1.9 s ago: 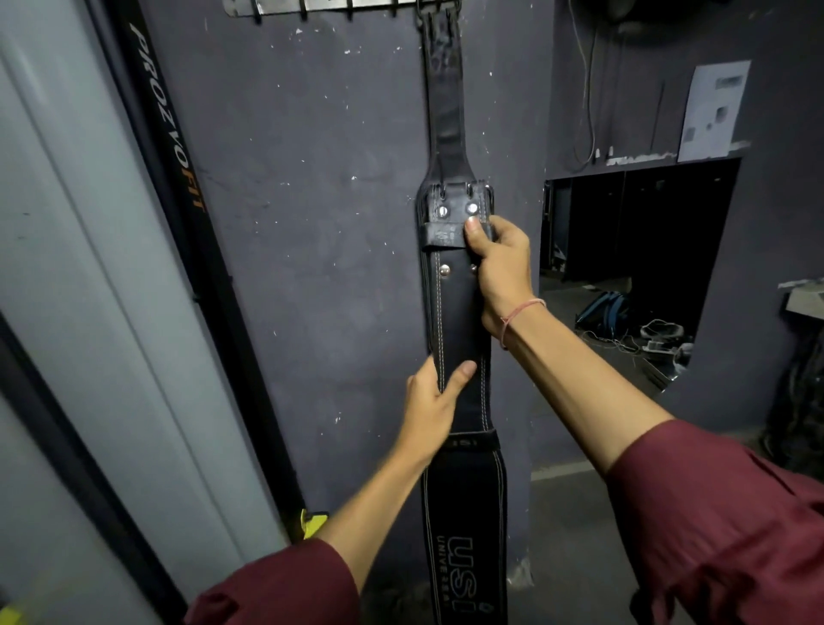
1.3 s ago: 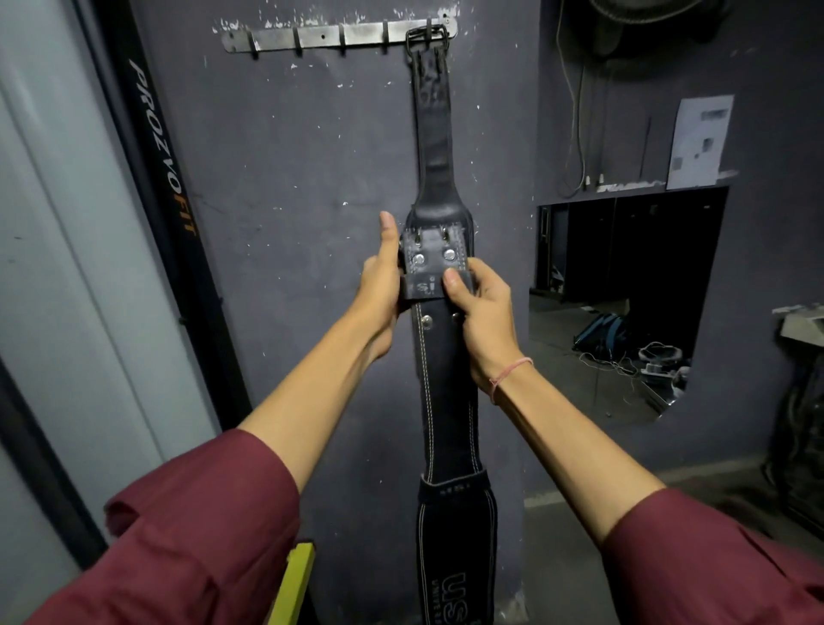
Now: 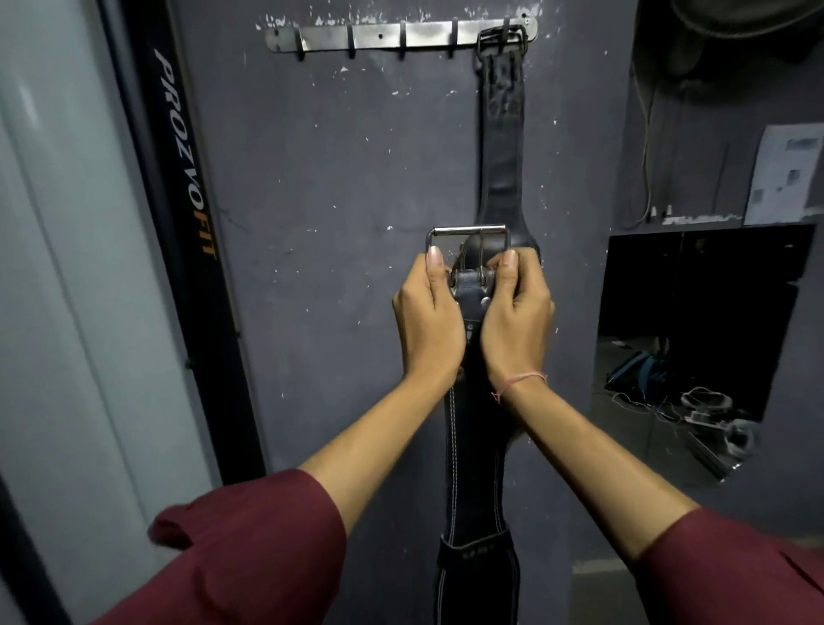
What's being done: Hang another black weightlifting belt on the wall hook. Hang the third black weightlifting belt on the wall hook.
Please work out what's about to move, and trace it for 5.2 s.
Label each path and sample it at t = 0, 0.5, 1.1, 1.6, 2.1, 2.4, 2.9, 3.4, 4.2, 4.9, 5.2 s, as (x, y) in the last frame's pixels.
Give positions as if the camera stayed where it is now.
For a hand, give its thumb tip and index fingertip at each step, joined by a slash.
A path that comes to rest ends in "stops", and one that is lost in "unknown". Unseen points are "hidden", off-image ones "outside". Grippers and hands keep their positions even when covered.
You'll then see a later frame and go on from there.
black USI weightlifting belt: (476, 470) (453, 171) (487, 154) (482, 154) (486, 191) (535, 198) stops
left hand: (428, 248)/(450, 285) (418, 126)/(437, 155) (427, 28)/(434, 51) (427, 47)/(433, 75) (440, 121)/(430, 117) (430, 239)/(432, 236) (385, 462)/(392, 470) outside outside outside outside
right hand: (514, 254)/(491, 276) (479, 137)/(467, 147) (480, 44)/(482, 64) (477, 55)/(473, 72) (473, 130)/(478, 114) (452, 243)/(461, 222) (408, 461)/(410, 445) outside outside outside outside

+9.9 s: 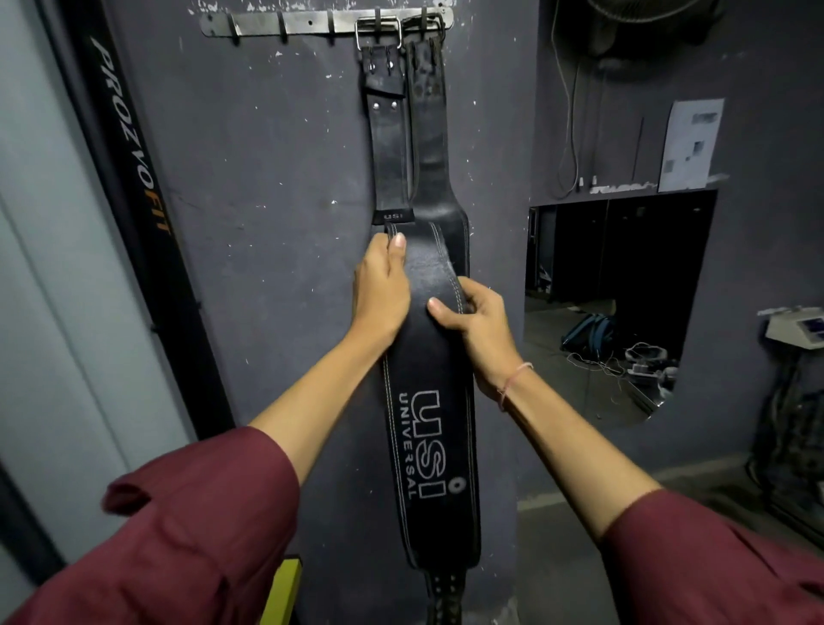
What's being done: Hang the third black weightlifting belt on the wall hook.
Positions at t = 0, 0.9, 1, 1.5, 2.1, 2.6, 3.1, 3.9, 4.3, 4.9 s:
black USI weightlifting belt: (430, 380) (428, 357) (426, 365) (421, 375) (425, 372) (417, 378) (426, 425) (445, 449) (428, 455) (411, 443)
left hand: (395, 236)/(394, 265) (395, 316)/(397, 331) (396, 303)/(394, 325) (376, 289)/(380, 314) (391, 251)/(402, 269) (400, 229)/(395, 262) (390, 284)/(390, 320) (424, 326)/(422, 311) (402, 276)/(411, 301) (382, 258)/(390, 260)
right hand: (428, 306)/(426, 292) (409, 307)/(422, 282) (412, 331)/(426, 297) (420, 322)/(410, 319) (401, 338)/(415, 283) (413, 341)/(418, 304) (424, 312)/(419, 304) (440, 337)/(428, 329) (425, 388)/(413, 369) (411, 406)/(446, 415)

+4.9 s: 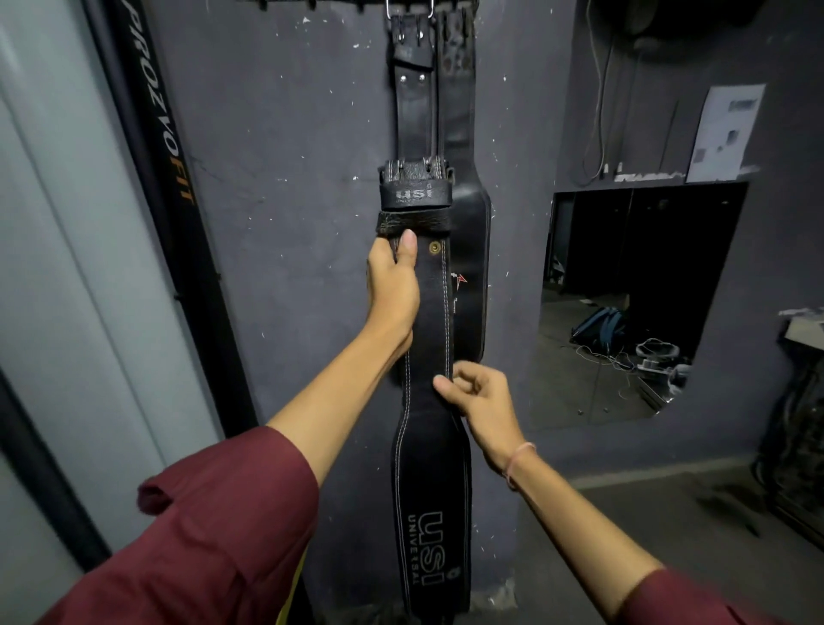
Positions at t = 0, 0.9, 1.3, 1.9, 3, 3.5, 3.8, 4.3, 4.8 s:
black USI weightlifting belt: (430, 419) (440, 414) (430, 411) (410, 398) (350, 318) (375, 206) (379, 173) (364, 162) (370, 195)
left hand: (408, 234)/(416, 236) (422, 355)/(417, 350) (381, 182)/(411, 212) (396, 215)/(394, 200) (310, 142)/(325, 182) (331, 41)/(339, 73) outside/(343, 24) outside/(339, 9) (333, 53)/(337, 66)
right hand: (430, 383)/(466, 393) (446, 234)/(449, 243) (435, 273)/(431, 261) (444, 188)/(438, 209) (373, 137)/(354, 166) (389, 36)/(397, 75) outside/(383, 22) outside (373, 59)/(377, 43)

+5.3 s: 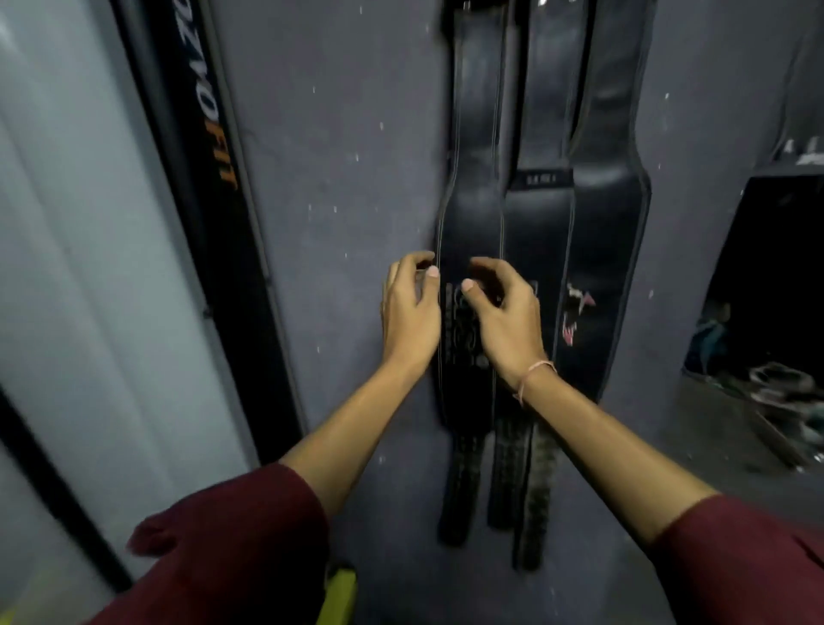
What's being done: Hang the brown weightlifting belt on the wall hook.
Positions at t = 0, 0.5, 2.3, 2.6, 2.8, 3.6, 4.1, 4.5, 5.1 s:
brown leather weightlifting belt: hidden hidden outside outside outside outside (571, 616) (581, 461) (551, 432)
left hand: (429, 270)/(435, 259) outside outside outside outside (446, 594)/(457, 599) (564, 414)/(547, 394) (582, 268)/(538, 270) (557, 175)/(540, 194)
right hand: (465, 283)/(469, 262) outside outside outside outside outside/(495, 618) (583, 462)/(572, 450) (602, 405)/(588, 387) (565, 388)/(560, 368)

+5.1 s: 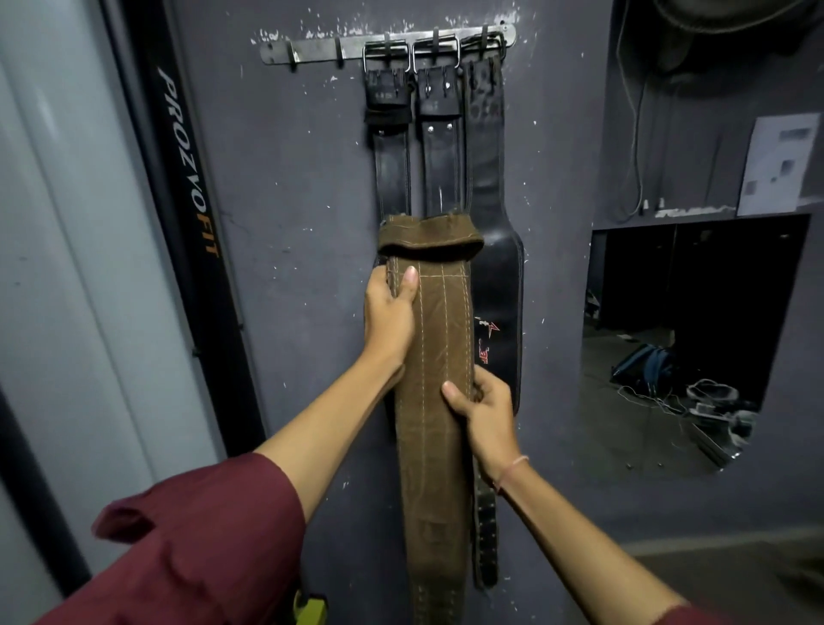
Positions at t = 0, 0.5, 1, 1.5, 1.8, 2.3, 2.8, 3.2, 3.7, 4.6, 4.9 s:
brown leather weightlifting belt: (431, 412) (432, 410) (411, 400) (408, 385) (403, 382) (429, 366) (422, 369) (413, 381) (433, 396) (451, 419) (430, 418)
left hand: (414, 258)/(413, 267) (396, 307)/(408, 312) (369, 282)/(381, 299) (370, 249)/(377, 275) (376, 266)/(381, 292) (417, 376)/(408, 386) (392, 241)/(385, 275) (372, 241)/(369, 272) (409, 354)/(404, 371) (433, 324)/(413, 290) (403, 291)/(438, 320)
right hand: (444, 386)/(439, 373) (426, 271)/(419, 273) (427, 397)/(419, 398) (415, 385)/(415, 364) (414, 313)/(419, 298) (437, 262)/(437, 251) (420, 360)/(427, 336) (411, 391)/(414, 374) (423, 282)/(424, 270) (449, 264)/(429, 299) (436, 321)/(448, 297)

